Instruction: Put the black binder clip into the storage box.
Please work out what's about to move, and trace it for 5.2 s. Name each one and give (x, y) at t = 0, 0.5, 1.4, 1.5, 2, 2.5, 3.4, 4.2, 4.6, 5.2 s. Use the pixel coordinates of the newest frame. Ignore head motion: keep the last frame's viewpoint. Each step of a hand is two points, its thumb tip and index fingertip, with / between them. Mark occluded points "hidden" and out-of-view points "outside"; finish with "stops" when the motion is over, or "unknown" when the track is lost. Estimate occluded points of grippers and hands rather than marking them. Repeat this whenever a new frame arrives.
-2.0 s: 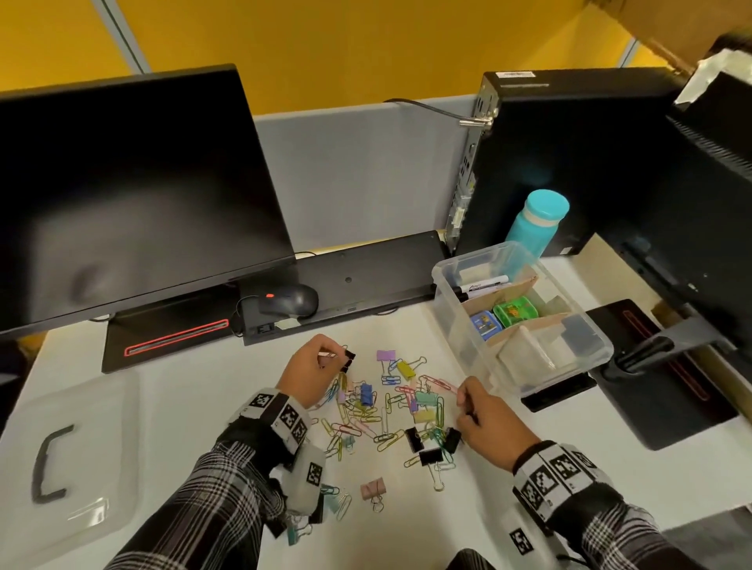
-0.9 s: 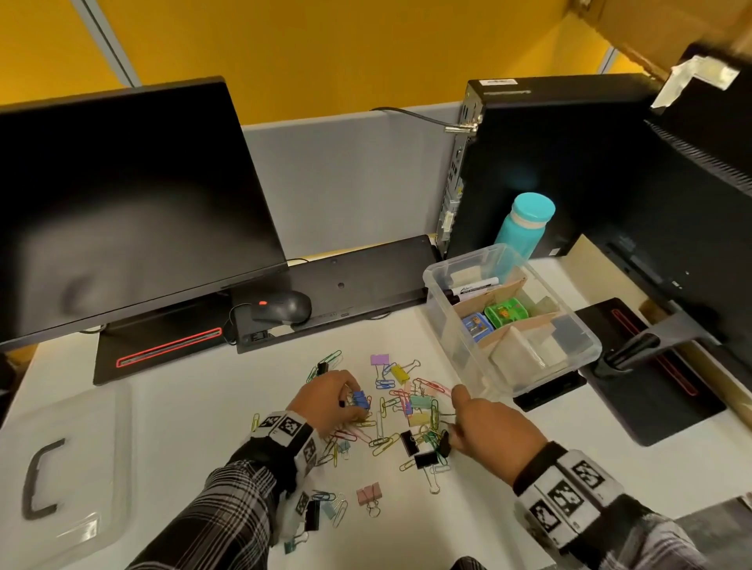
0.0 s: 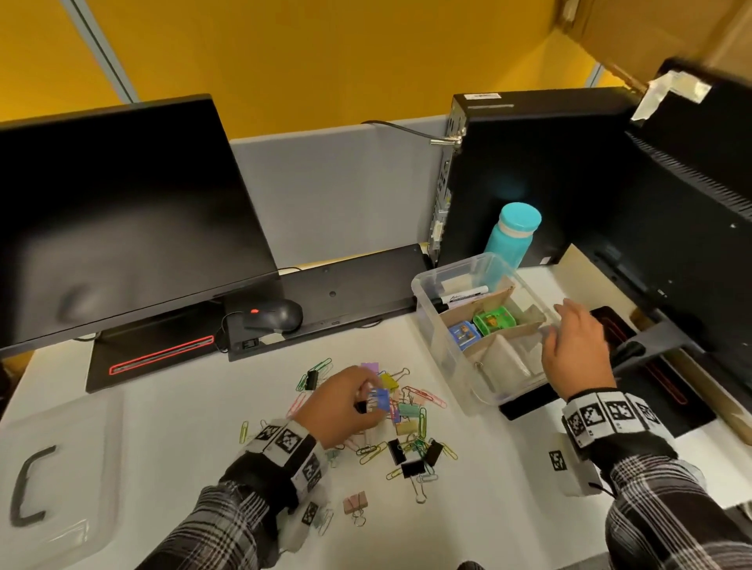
purple binder clip: (370, 367) (370, 367) (362, 380) (361, 382) (348, 396) (287, 371) (315, 420) (308, 415) (326, 421) hidden
left hand: (387, 407)/(385, 385) (497, 365)/(495, 344) (349, 402)/(372, 364) (349, 398)/(364, 370) (352, 393)/(353, 381) (293, 370)/(310, 374) (316, 414)/(316, 408) (326, 412)/(325, 407) (345, 419)/(343, 411) (500, 364)/(511, 348)
right hand: (550, 330)/(556, 310) (551, 341)/(558, 313) (390, 389)/(378, 367) (389, 387)/(378, 369) (402, 409)/(411, 407) (391, 433)/(405, 412) (405, 403)/(395, 378) (484, 341)/(492, 329) (505, 345)/(494, 344) (545, 351)/(541, 326)

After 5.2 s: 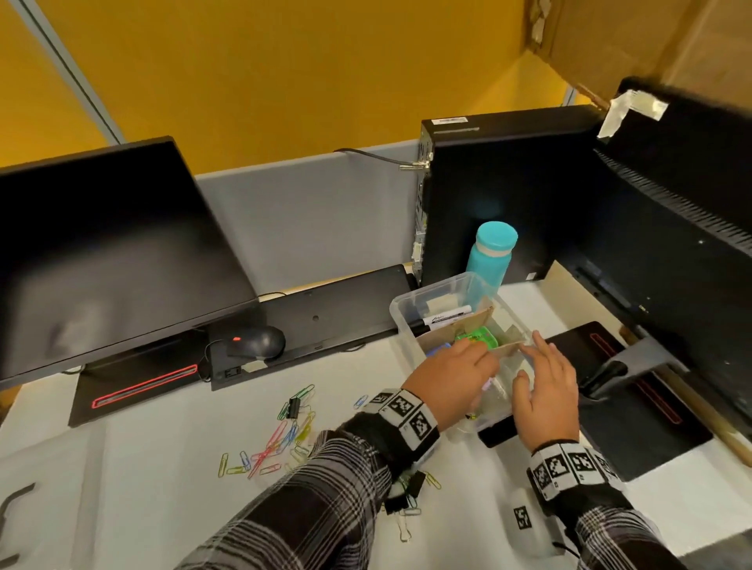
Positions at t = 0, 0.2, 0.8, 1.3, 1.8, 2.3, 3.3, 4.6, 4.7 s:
small black binder clip: (294, 408) (294, 408) (294, 408) (292, 414) (269, 414) (271, 421) (275, 437) hidden hidden
left hand: (476, 389)/(487, 371) (475, 396)/(484, 381) (285, 402)/(295, 377) (291, 418)/(299, 392) (276, 416)/(281, 399) (316, 431)/(316, 419) (287, 432)/(299, 428) (316, 456)/(297, 450) (315, 453)/(299, 445)
right hand: (523, 373)/(520, 346) (523, 375)/(522, 346) (385, 409)/(374, 393) (370, 423)/(367, 412) (417, 435)/(414, 426) (399, 432)/(408, 427) (364, 457)/(364, 442) (502, 362)/(505, 343) (505, 367)/(512, 345)

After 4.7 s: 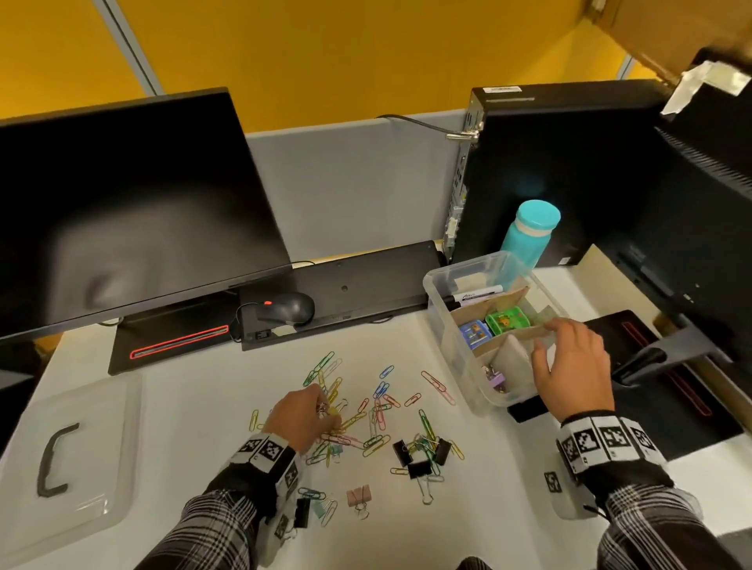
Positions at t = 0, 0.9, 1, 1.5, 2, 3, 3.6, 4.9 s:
black binder clip: (402, 452) (402, 452) (402, 452) (402, 446) (355, 419) (314, 422) hidden hidden
black binder clip: (442, 451) (442, 451) (442, 451) (441, 447) (436, 441) (427, 426) hidden hidden
small teal binder clip: hidden hidden hidden hidden (419, 443) (421, 422) hidden hidden
left hand: (343, 416)/(328, 407) (506, 368)/(517, 338) (463, 357)/(472, 333) (410, 456)/(412, 421) (368, 428)/(368, 412) (319, 416)/(332, 422) (351, 504)/(366, 486) (331, 435)/(331, 425)
right hand: (539, 346)/(547, 325) (548, 352)/(557, 324) (534, 352)/(541, 324) (435, 450)/(433, 429) (435, 427)/(438, 434) (410, 404)/(404, 405) (417, 469)/(401, 447) (498, 349)/(492, 353)

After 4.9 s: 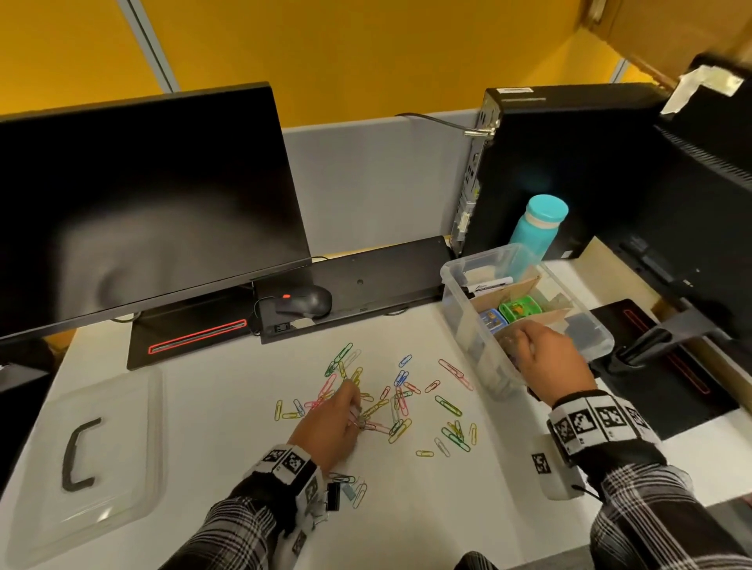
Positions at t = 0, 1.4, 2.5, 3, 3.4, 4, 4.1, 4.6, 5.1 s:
black binder clip: (333, 496) (333, 496) (333, 496) (333, 496) (322, 486) (313, 442) (300, 428) (276, 404) (336, 394)
small pale green binder clip: (349, 492) (349, 492) (349, 492) (350, 470) (350, 461) hidden hidden hidden hidden
small teal binder clip: hidden (312, 520) (312, 520) (312, 520) (312, 520) (312, 520) (312, 520) (334, 448) (502, 312)
left hand: (359, 419)/(360, 409) (392, 343)/(403, 335) (289, 435)/(292, 429) (285, 452)/(276, 470) (290, 492)/(317, 471) (294, 460)/(302, 432) (281, 446)/(288, 418) (265, 419)/(264, 394) (341, 405)/(339, 378)
right hand: (519, 332)/(512, 336) (543, 340)/(551, 306) (367, 425)/(349, 422) (355, 472)/(358, 461) (351, 464)/(355, 453) (319, 492)/(337, 490) (309, 520)/(323, 492) (320, 457)/(328, 441) (497, 324)/(506, 317)

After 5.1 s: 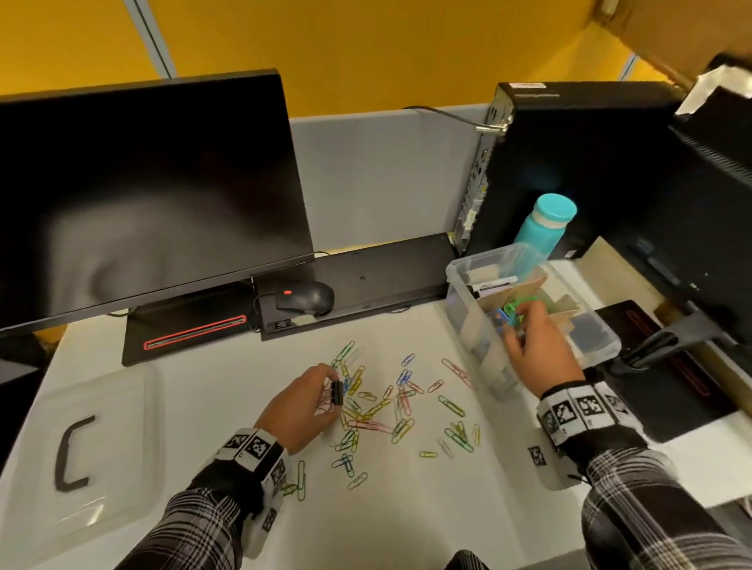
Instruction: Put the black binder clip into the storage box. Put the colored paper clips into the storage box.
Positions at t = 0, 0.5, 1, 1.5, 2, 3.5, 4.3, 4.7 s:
black binder clip: (337, 393) (396, 388) hidden hidden hidden hidden hidden hidden
pile of colored paper clips: (378, 409) (378, 409) (378, 409) (378, 409) (378, 409) (359, 407) (359, 413) (363, 416)
left hand: (345, 406)/(343, 378) (420, 395)/(416, 370) (524, 354)/(534, 331) (400, 389)/(396, 370) (282, 514)/(273, 479) (356, 424)/(348, 427) (325, 375)/(332, 341) (320, 383)/(340, 357)
right hand: (506, 325)/(514, 318) (566, 326)/(574, 301) (569, 333)/(576, 305) (463, 399)/(448, 383) (441, 460)/(455, 410) (403, 424)/(396, 377) (384, 394)/(393, 356) (413, 370)/(400, 355)

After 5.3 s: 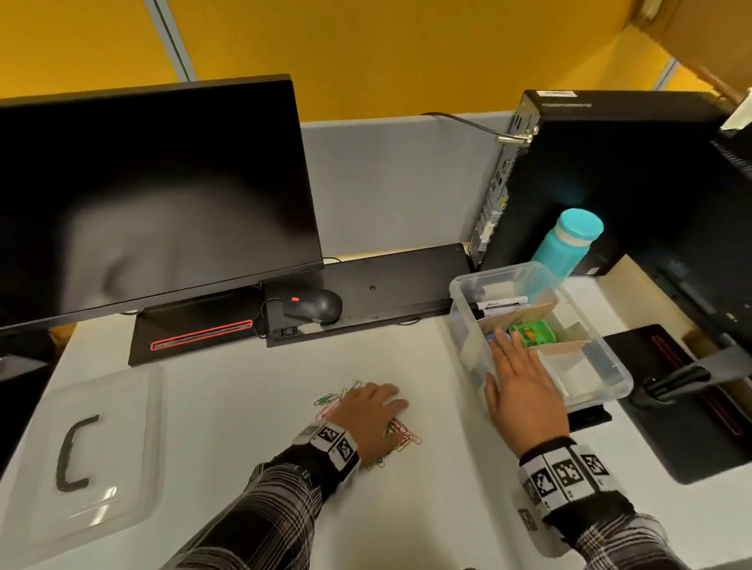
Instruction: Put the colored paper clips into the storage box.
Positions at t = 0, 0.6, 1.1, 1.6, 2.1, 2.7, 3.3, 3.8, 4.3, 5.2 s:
clear plastic storage box: (537, 342) (469, 350) stops
pile of colored paper clips: (385, 430) (368, 433) (355, 432) (351, 425) (351, 425) (358, 433) (358, 433) (358, 433) (354, 429) (347, 421)
bunch of colored paper clips: hidden hidden hidden hidden (364, 424) (394, 387) (490, 373) (493, 386) stops
bunch of colored paper clips: hidden hidden hidden hidden (314, 431) (300, 427) (309, 426) (397, 375) (521, 358) (493, 384)
left hand: (402, 428)/(406, 396) (347, 402)/(353, 367) (338, 468)/(322, 386) (336, 431)/(336, 409) (322, 427)/(323, 417) (318, 427)/(320, 418) (327, 426)/(326, 419) (405, 382)/(405, 372) (522, 368)/(509, 370) (322, 434)/(315, 399)
right hand: (491, 373)/(494, 342) (391, 399)/(399, 351) (351, 475)/(387, 404) (366, 457)/(358, 427) (383, 432)/(360, 415) (409, 392)/(390, 379) (508, 370)/(495, 361) (545, 366)/(533, 347) (550, 368)/(537, 349) (359, 464)/(362, 430)

